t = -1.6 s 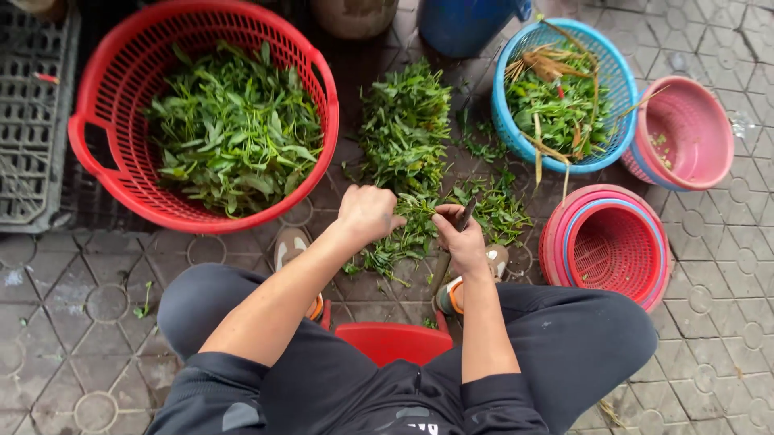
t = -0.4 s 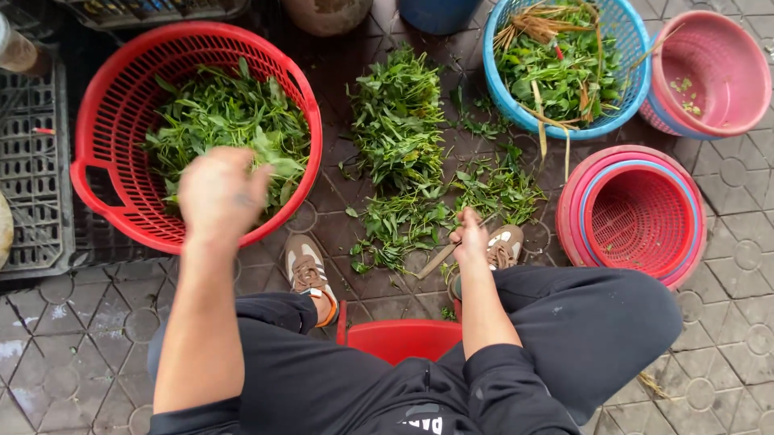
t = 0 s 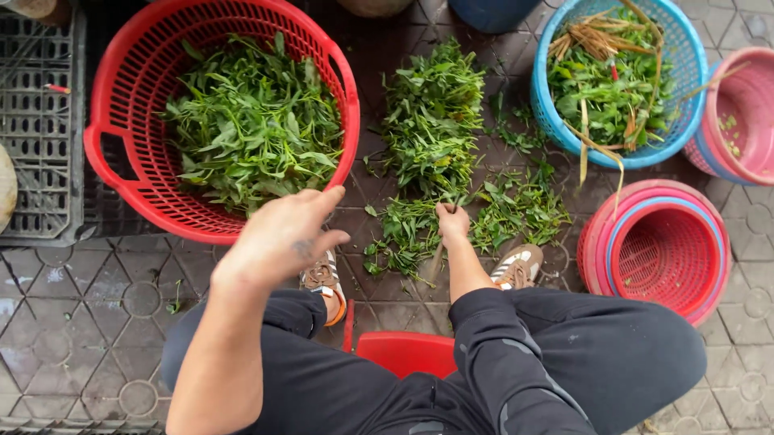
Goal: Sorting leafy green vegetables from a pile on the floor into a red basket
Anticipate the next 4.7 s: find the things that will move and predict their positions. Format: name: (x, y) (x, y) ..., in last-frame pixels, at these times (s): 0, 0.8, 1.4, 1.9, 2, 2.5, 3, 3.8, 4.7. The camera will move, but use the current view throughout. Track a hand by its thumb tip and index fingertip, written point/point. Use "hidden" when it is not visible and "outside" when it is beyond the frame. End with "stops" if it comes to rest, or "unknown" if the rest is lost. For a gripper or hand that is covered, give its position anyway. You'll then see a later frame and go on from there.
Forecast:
knife with dark handle: (440, 249) (469, 266) (470, 262) (449, 265) (455, 261) (449, 271) (438, 252) (466, 265) (448, 272)
leafy green sprig: hidden (442, 221) (430, 250) (430, 244) (430, 246) hidden hidden hidden hidden
leafy green sprig: hidden hidden hidden hidden hidden hidden (410, 216) (444, 221) (434, 214)
left hand: (340, 236)/(338, 189) (428, 233)/(424, 233) (425, 251)/(420, 255) (425, 248)/(417, 249) (423, 248)/(416, 249) (315, 183)/(284, 144) (371, 243)/(372, 196) (436, 221)/(435, 215) (434, 221)/(434, 222)
right hand: (436, 203)/(442, 206) (481, 215)/(473, 213) (531, 217)/(506, 222) (464, 212)/(463, 218) (491, 209)/(488, 222) (455, 224)/(464, 225) (435, 207)/(436, 205) (444, 227)/(446, 220) (448, 218)/(444, 208)

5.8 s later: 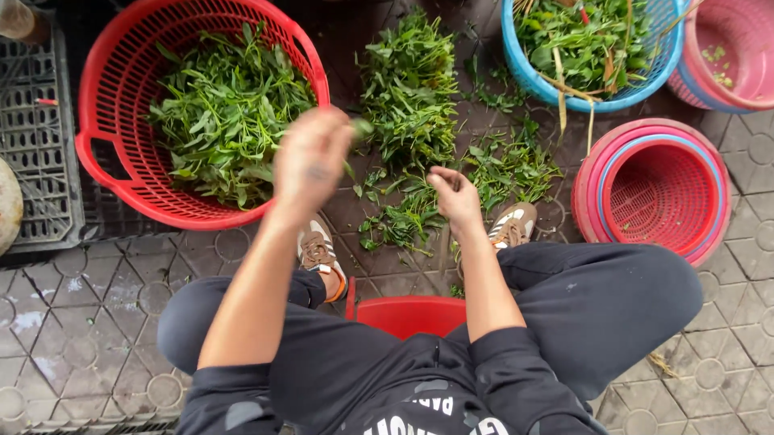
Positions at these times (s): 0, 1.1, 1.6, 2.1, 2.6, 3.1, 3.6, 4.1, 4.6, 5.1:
knife with dark handle: (447, 227) (448, 229) (455, 209) (441, 192) (451, 199) (430, 221) (446, 235) (439, 195) (449, 201) (422, 233)
leafy green sprig: hidden (407, 170) (372, 166) (238, 84) hidden hidden hidden hidden hidden hidden
leafy green sprig: hidden hidden hidden hidden (404, 181) (410, 174) (257, 104) hidden hidden hidden
leafy green sprig: hidden hidden hidden hidden hidden hidden hidden hidden (427, 193) (399, 187)
left hand: (352, 127)/(350, 121) (393, 178)/(382, 175) (339, 186)/(337, 179) (327, 203)/(315, 155) (390, 195)/(387, 166) (407, 177)/(400, 183) (258, 147)/(203, 87) (332, 216)/(329, 166) (423, 184)/(421, 171) (401, 185)/(395, 189)
right hand: (430, 179)/(434, 170) (471, 168)/(434, 174) (515, 165)/(490, 181) (433, 190)/(434, 187) (420, 190)/(421, 181) (432, 171)/(419, 157) (461, 189)/(455, 199) (429, 195)/(431, 195) (424, 194)/(424, 185) (418, 177)/(413, 171)

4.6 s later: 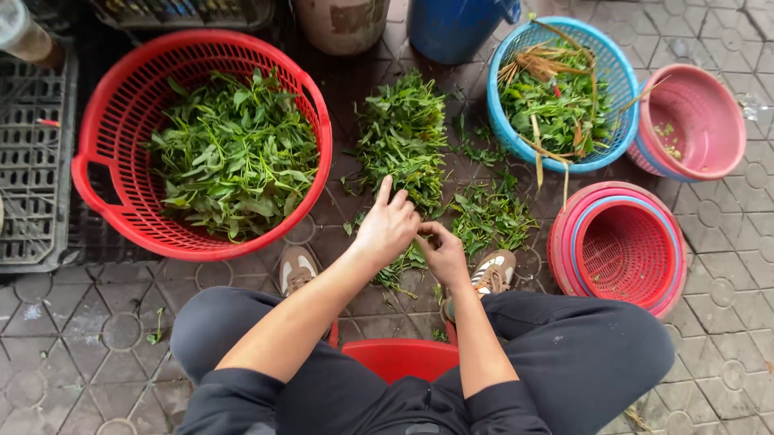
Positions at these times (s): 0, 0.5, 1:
knife with dark handle: (437, 245) (411, 275) (438, 264)
leafy green sprig: (417, 237) (391, 230) hidden
left hand: (414, 228)/(412, 216) (393, 228)/(387, 231) (235, 177)/(165, 123)
right hand: (414, 238)/(414, 229) (410, 222)/(405, 216) (453, 221)/(427, 234)

